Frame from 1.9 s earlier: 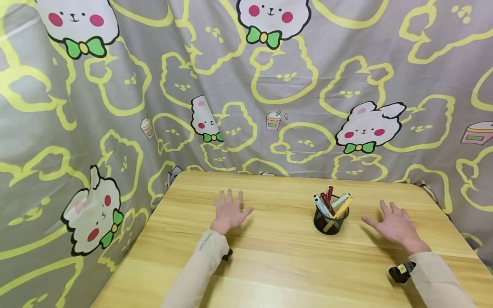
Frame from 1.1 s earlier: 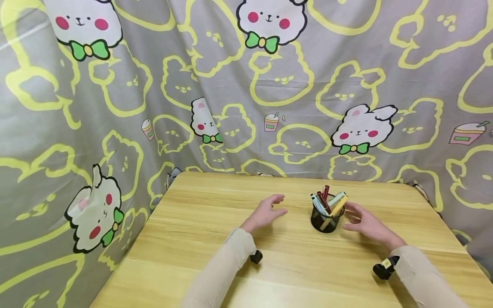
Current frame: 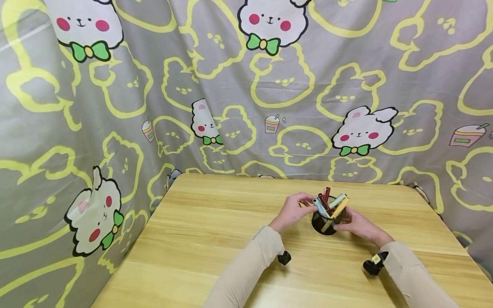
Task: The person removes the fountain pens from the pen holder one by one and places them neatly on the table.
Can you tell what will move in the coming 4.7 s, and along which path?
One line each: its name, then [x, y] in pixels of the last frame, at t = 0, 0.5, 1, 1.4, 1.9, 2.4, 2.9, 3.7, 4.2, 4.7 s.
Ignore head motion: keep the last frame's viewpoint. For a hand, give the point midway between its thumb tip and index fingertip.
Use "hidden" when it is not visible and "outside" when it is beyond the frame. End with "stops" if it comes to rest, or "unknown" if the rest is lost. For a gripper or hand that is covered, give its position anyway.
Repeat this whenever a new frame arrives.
light blue fountain pen: [324, 212] [323, 212] [322, 209] [320, 205] [314, 198] [288, 190] [278, 200] [279, 216] [287, 222] [293, 228]
left hand: [320, 205] [321, 204] [319, 199] [314, 190] [307, 180] [285, 173] [277, 183] [280, 196] [287, 203] [295, 212]

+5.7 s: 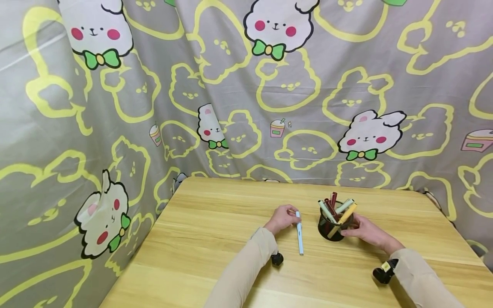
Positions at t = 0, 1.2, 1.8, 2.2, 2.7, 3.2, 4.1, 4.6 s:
pale green fountain pen: [328, 213] [328, 213] [328, 213] [328, 213] [328, 213] [328, 213] [326, 211] [321, 206]
left hand: [302, 219] [300, 218] [299, 216] [310, 208] [320, 204] [325, 206] [322, 200] [315, 191]

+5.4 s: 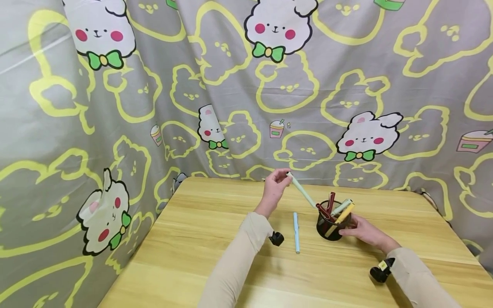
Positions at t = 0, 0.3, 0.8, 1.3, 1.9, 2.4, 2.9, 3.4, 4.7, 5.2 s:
pale green fountain pen: [303, 191] [291, 191] [279, 208] [276, 212] [276, 219] [281, 225] [286, 229] stops
left hand: [293, 175] [283, 175] [275, 188] [273, 192] [274, 200] [280, 208] [285, 214] [286, 215] [288, 217] [288, 219]
right hand: [341, 225] [341, 225] [341, 226] [339, 225] [338, 226] [338, 226] [340, 224] [344, 220] [350, 213] [350, 213]

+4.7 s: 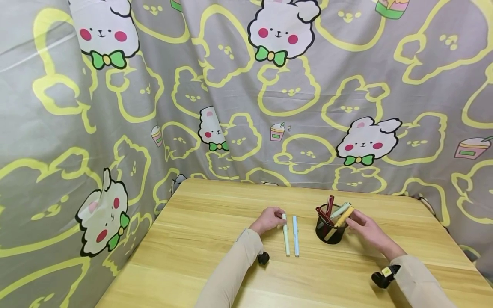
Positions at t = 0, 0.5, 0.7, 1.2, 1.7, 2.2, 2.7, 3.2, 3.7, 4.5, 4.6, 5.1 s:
dark red fountain pen: [325, 217] [325, 217] [325, 217] [325, 217] [325, 217] [326, 218] [326, 218] [326, 215] [324, 213] [312, 202] [310, 201] [300, 197]
left hand: [288, 220] [287, 222] [287, 223] [287, 221] [311, 209] [322, 213] [324, 212] [323, 207] [318, 202] [302, 190] [300, 189] [290, 185]

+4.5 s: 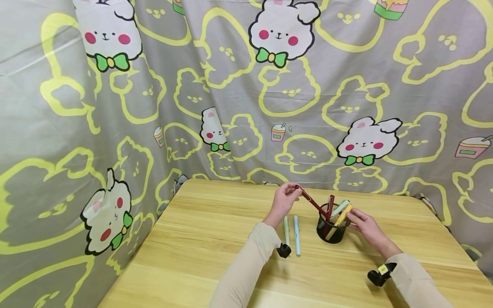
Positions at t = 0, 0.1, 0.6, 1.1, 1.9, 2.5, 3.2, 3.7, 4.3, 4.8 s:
dark red fountain pen: [313, 202] [311, 201] [301, 197] [277, 206] [269, 223] [272, 230] stops
left hand: [303, 190] [301, 188] [291, 185] [273, 190] [270, 205] [272, 214] [276, 217] stops

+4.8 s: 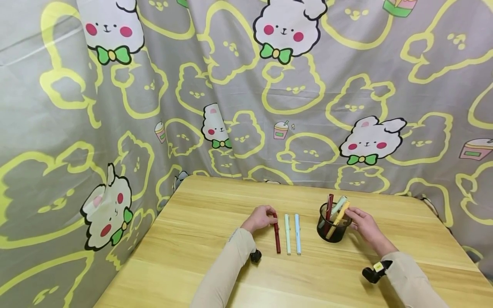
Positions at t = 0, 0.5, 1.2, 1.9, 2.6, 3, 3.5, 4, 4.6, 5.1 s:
dark red fountain pen: [277, 234] [279, 223] stops
dark red fountain pen: [329, 211] [329, 211] [329, 211] [326, 213] [325, 214] [325, 213] [323, 211] [321, 203] [297, 196] [276, 207]
left hand: [278, 219] [287, 206] [329, 197] [331, 198] [329, 200] [327, 199] [325, 195] [320, 185] [298, 174] [277, 184]

